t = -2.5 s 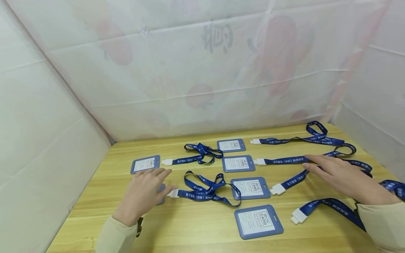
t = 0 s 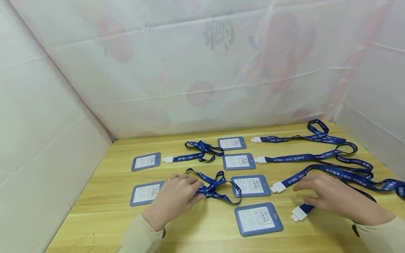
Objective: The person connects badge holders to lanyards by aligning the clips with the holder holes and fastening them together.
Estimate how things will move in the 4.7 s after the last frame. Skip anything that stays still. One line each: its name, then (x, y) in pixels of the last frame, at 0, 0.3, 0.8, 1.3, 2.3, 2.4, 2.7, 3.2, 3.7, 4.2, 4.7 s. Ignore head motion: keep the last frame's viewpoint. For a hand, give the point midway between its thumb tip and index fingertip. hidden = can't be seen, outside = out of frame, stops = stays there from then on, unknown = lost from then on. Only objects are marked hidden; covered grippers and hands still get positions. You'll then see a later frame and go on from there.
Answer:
blue lanyard with white clip: (358, 193) (358, 193) (362, 197) (362, 199) stops
left hand: (206, 194) (210, 197) (214, 199) (222, 207) (234, 214) (234, 214) (239, 215) (251, 224) (258, 234) (257, 229) (255, 220)
right hand: (304, 201) (305, 211) (304, 216) (303, 218) (299, 219) (299, 219) (296, 218) (293, 217) (291, 215) (291, 215) (289, 213)

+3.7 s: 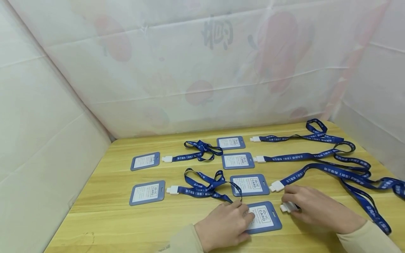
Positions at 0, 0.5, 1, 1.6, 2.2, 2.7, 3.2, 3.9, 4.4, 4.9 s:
blue badge holder: (258, 218) (258, 218) (256, 210) (252, 203) (250, 198) stops
blue badge holder: (249, 185) (249, 185) (249, 185) (247, 179) (246, 176) stops
left hand: (257, 232) (256, 228) (254, 219) (249, 209) (246, 207) stops
right hand: (290, 214) (289, 214) (287, 211) (282, 205) (278, 201) stops

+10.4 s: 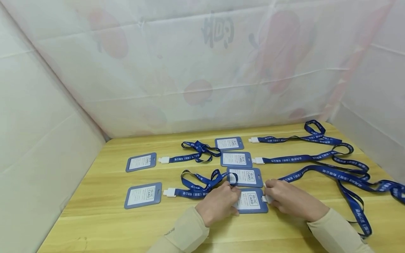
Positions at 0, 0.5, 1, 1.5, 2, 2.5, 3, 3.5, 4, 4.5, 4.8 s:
left hand: (243, 209) (243, 209) (243, 208) (242, 208) (242, 208) (242, 209) (244, 209) (246, 200) (239, 195) (240, 189) (241, 186)
right hand: (270, 203) (270, 203) (268, 202) (269, 203) (271, 206) (271, 206) (271, 207) (272, 199) (273, 195) (274, 192) (275, 190)

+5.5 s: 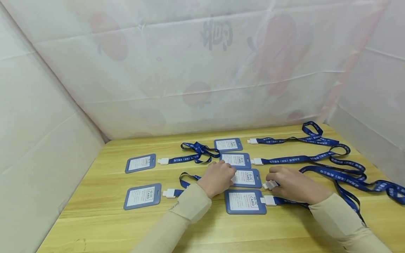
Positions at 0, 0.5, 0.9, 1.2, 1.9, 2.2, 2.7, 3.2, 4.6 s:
right hand: (273, 190) (272, 190) (271, 188) (271, 189) (271, 188) (271, 187) (271, 183) (272, 179) (269, 178)

